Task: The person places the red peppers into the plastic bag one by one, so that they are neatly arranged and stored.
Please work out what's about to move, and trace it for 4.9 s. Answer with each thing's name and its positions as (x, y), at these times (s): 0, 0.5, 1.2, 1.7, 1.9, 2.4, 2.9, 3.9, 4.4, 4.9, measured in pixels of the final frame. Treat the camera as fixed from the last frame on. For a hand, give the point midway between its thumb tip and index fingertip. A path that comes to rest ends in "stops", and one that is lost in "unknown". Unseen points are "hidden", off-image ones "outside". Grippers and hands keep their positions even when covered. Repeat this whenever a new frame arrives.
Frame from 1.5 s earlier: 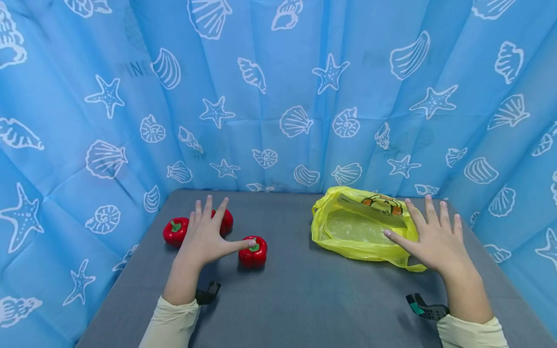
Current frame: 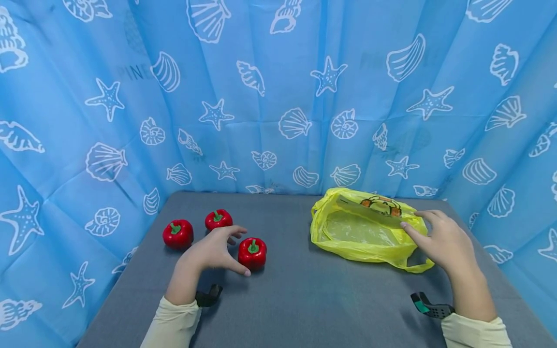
left hand: (254, 251) (255, 252) (256, 254) (256, 253) (256, 254) (256, 254) (256, 253) (261, 253) (264, 253) (267, 253)

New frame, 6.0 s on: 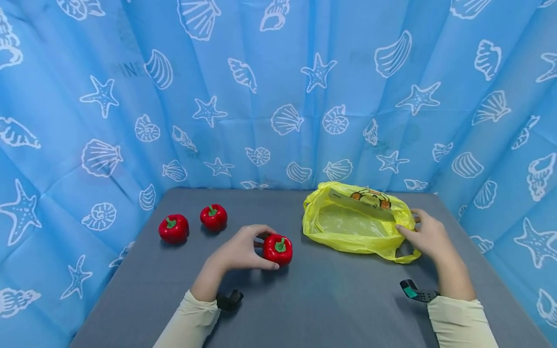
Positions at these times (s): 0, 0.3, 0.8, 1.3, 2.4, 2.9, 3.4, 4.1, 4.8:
red bell pepper: (278, 249) (289, 247) (310, 238) (329, 227) (356, 219) (350, 221) (352, 226) (360, 229) (365, 231)
left hand: (283, 250) (294, 247) (315, 238) (335, 228) (363, 218) (355, 218) (358, 225) (366, 226) (371, 229)

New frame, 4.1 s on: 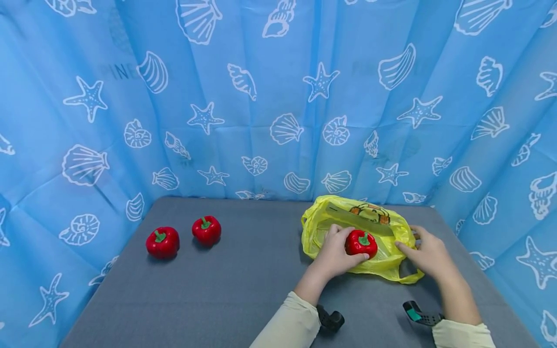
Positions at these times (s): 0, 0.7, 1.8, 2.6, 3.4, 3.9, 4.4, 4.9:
red bell pepper: (361, 245) (366, 247) (375, 250) (379, 252) stops
left hand: (367, 242) (373, 245) (380, 246) (383, 248) (384, 252) (382, 252) (379, 245) (372, 235)

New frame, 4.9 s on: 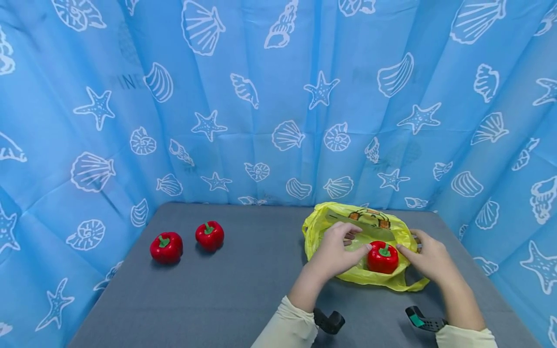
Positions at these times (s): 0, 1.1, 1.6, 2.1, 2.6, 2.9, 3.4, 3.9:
left hand: (373, 240) (360, 230) (356, 227) (346, 224) (322, 222) (301, 223) (255, 221) (219, 216)

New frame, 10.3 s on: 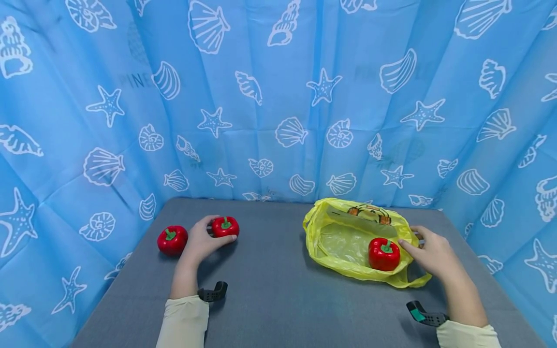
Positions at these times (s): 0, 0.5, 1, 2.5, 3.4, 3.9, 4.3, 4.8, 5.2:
red bell pepper: (225, 229) (234, 226) (247, 225) (269, 228) (280, 231) (285, 234) (286, 235) (295, 239) (324, 239)
left hand: (231, 226) (240, 223) (253, 223) (275, 227) (286, 229) (292, 232) (294, 232) (304, 236) (331, 237)

